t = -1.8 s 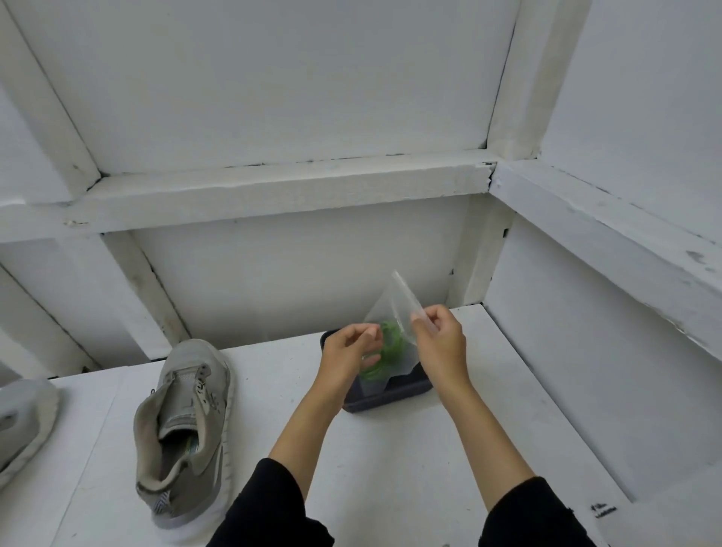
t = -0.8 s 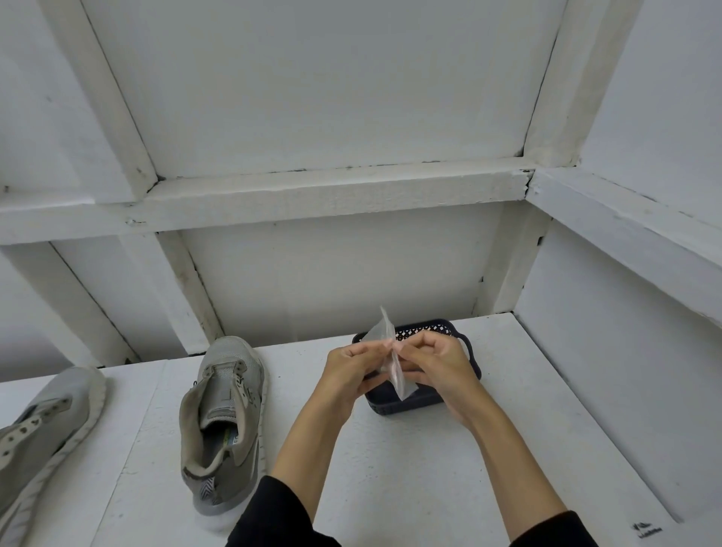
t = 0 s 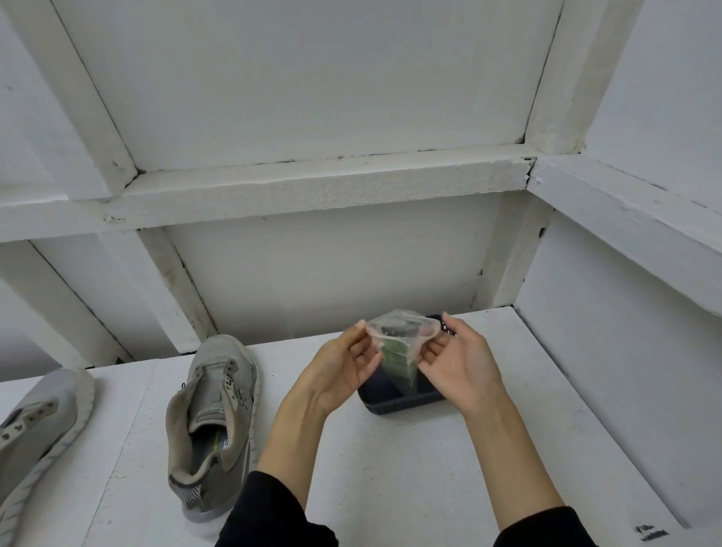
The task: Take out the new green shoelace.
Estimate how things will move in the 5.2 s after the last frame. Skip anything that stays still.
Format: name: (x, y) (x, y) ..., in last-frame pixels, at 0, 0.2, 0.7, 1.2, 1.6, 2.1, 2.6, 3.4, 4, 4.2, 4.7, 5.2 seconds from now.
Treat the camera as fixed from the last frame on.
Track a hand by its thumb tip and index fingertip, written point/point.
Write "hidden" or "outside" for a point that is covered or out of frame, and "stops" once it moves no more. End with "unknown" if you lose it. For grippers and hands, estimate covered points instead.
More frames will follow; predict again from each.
clear plastic bag: (402, 344) (394, 340) (402, 340) (399, 324) (357, 339) (274, 405) (212, 348) (289, 376) (329, 392) (340, 411) (359, 420) (296, 353)
green shoelace: hidden hidden hidden hidden (321, 332) (250, 406) (351, 424) (346, 461) stops
green shoelace: hidden hidden hidden hidden (295, 317) (224, 397) (172, 366) (240, 379) (281, 394) (295, 412) (331, 416) (403, 450)
left hand: (369, 321)/(381, 326) (383, 312)/(382, 320) (379, 315)/(374, 323) (337, 318)/(343, 322) (295, 328)/(312, 321) (236, 395)/(251, 396) (176, 365)/(191, 360) (228, 372)/(245, 367) (263, 383)/(275, 370) (284, 390)/(303, 376) (312, 388)/(314, 394) (238, 350)/(249, 352)
right hand: (431, 319)/(424, 323) (412, 324)/(419, 330) (423, 300)/(418, 299) (388, 316)/(394, 287) (368, 364)/(360, 331) (262, 412)/(243, 401) (342, 425)/(345, 416) (343, 389)/(332, 385) (334, 399)/(324, 380) (318, 401)/(294, 399) (334, 412)/(322, 395) (400, 446)/(401, 437)

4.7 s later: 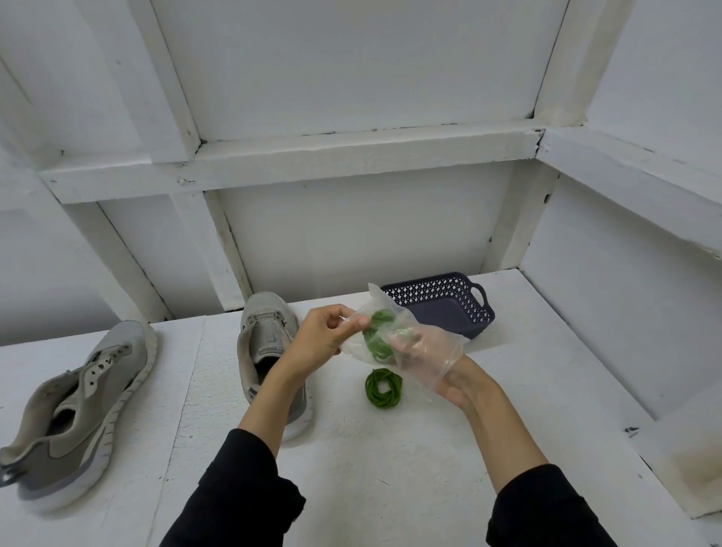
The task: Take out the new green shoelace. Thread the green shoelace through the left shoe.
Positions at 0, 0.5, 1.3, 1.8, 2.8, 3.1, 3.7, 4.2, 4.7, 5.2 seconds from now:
clear plastic bag: (404, 341) (345, 293) (405, 286) (424, 310) stops
green shoelace: (384, 388) (384, 388) (384, 388) (384, 388) (382, 391) (295, 352) (118, 402) (162, 386) (227, 379) (172, 392)
green shoelace: (382, 336) (433, 377) (437, 385) (437, 385) (426, 380) (438, 382) stops
gray sneaker: (74, 415) (74, 415) (74, 415) (74, 415) (74, 415) (74, 415) (113, 403) (161, 387) (205, 382) (196, 394)
gray sneaker: (271, 362) (271, 362) (271, 362) (271, 362) (271, 362) (271, 362) (263, 360) (296, 350) (329, 346) (328, 357)
left hand: (368, 313)/(364, 324) (298, 291)/(307, 292) (361, 296)/(365, 295) (400, 311)/(398, 311) (373, 382)/(369, 378) (286, 341)/(287, 334) (102, 392)/(106, 386) (145, 374)/(157, 377) (211, 364)/(218, 371) (163, 382)/(169, 387)
right hand: (387, 331)/(373, 323) (430, 373)/(430, 368) (465, 304)/(462, 305) (437, 306)/(425, 298) (426, 398)/(418, 381) (376, 372)/(364, 361) (236, 374)/(253, 358) (273, 361)/(279, 348) (305, 368)/(318, 347) (211, 369)/(212, 356)

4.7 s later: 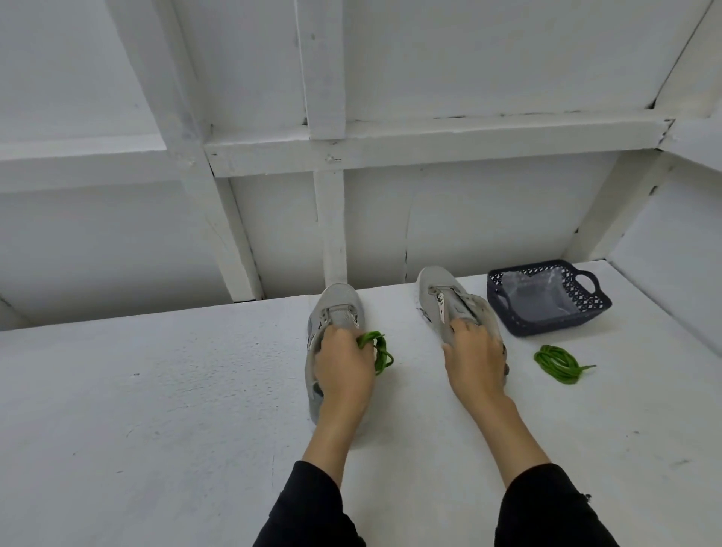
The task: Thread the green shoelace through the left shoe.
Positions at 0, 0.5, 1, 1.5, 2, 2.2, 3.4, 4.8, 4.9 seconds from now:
green shoelace: (377, 352) (329, 361) (319, 333) (314, 319) (327, 317) (327, 315) (347, 295) (406, 294) (407, 297)
left hand: (363, 336)/(369, 343) (321, 352)/(328, 357) (311, 321)/(318, 328) (310, 311)/(319, 312) (319, 307)/(333, 304) (318, 307)/(332, 299) (309, 304)/(317, 306) (253, 277)/(272, 282) (265, 279)/(282, 284)
right hand: (446, 344)/(455, 325) (360, 342)/(354, 330) (350, 333)/(341, 323) (368, 318)/(365, 327) (341, 305)/(339, 305) (337, 299)/(336, 306) (357, 297)/(352, 292) (424, 305)/(419, 296) (422, 317)/(415, 300)

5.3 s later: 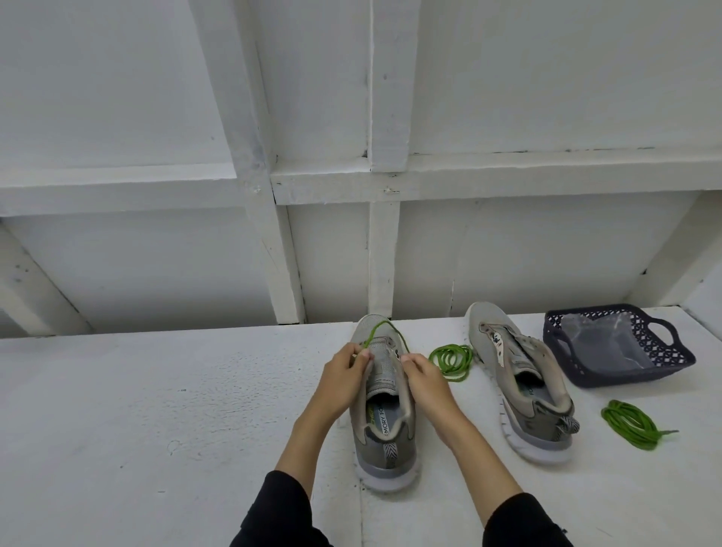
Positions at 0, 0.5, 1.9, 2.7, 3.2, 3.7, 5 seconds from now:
gray sneaker: (384, 405) (369, 419) (370, 417) (372, 418) (368, 416) (374, 416) (374, 418)
left hand: (367, 349)/(371, 363) (345, 354)/(361, 364) (366, 335)/(369, 342) (377, 353)/(376, 344) (359, 342)/(364, 344) (363, 351)/(353, 351) (343, 357)/(349, 359)
right hand: (402, 357)/(394, 358) (396, 365)/(394, 358) (387, 342)/(380, 341) (389, 346)/(385, 349) (380, 335)/(371, 334) (380, 313)/(371, 322) (355, 356)/(351, 358)

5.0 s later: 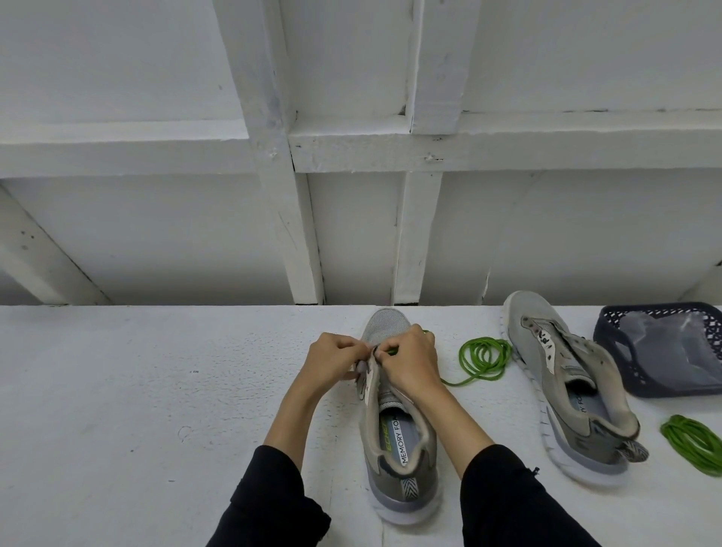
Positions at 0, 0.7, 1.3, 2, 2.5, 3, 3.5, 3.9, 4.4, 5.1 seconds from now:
green shoelace: (481, 359) (480, 358) (476, 357) (478, 355) (471, 353) (394, 345) stops
left hand: (365, 349)/(372, 350) (354, 328)/(360, 330) (304, 337)/(301, 334) (358, 344)/(355, 349) (352, 330)/(353, 338) (293, 323)/(294, 328) (341, 385)/(345, 384) (347, 388)/(343, 393) (315, 341)/(328, 326) (372, 333)/(385, 327)
right hand: (379, 347)/(374, 349) (392, 349)/(408, 337) (414, 351)/(426, 371) (425, 356)/(428, 370) (426, 354)/(428, 369) (426, 357)/(429, 369) (430, 353)/(427, 365) (462, 388)/(452, 382) (438, 396)/(447, 392) (425, 306)/(419, 306)

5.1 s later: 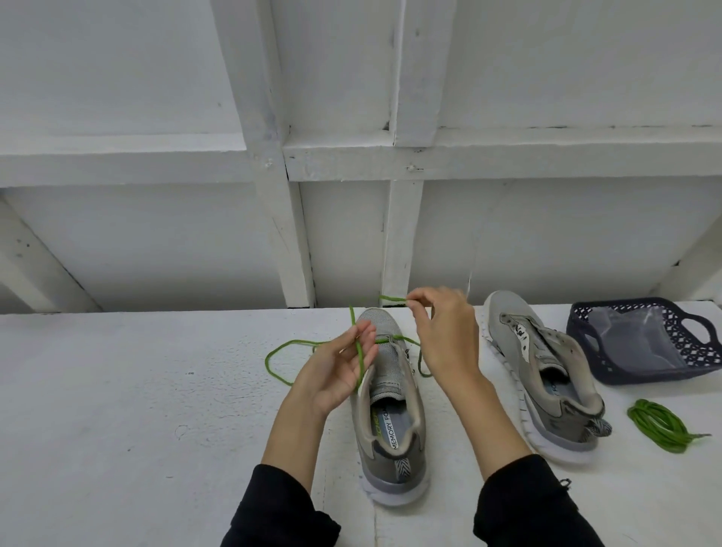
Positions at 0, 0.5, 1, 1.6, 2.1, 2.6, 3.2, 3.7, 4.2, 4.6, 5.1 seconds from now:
green shoelace: (378, 339) (363, 342) (379, 339) (385, 339) (390, 337) (384, 337) (397, 334) (429, 296) (398, 334) (401, 328) (384, 331)
left hand: (362, 329)/(374, 322) (359, 318)/(371, 315) (370, 324)/(379, 335) (373, 331)/(377, 346) (375, 328)/(379, 347) (370, 309)/(364, 333) (368, 308)/(364, 331) (368, 307)/(372, 328) (392, 303)/(391, 323) (385, 315)/(386, 335) (358, 339)/(371, 331)
right hand: (410, 301)/(405, 301) (380, 337)/(386, 339) (400, 321)/(400, 310) (412, 320)/(411, 307) (421, 316)/(413, 320) (421, 311)/(413, 301) (458, 327)/(456, 316) (485, 281)/(470, 296) (407, 296)/(402, 324) (431, 304)/(421, 299) (394, 298)/(400, 320)

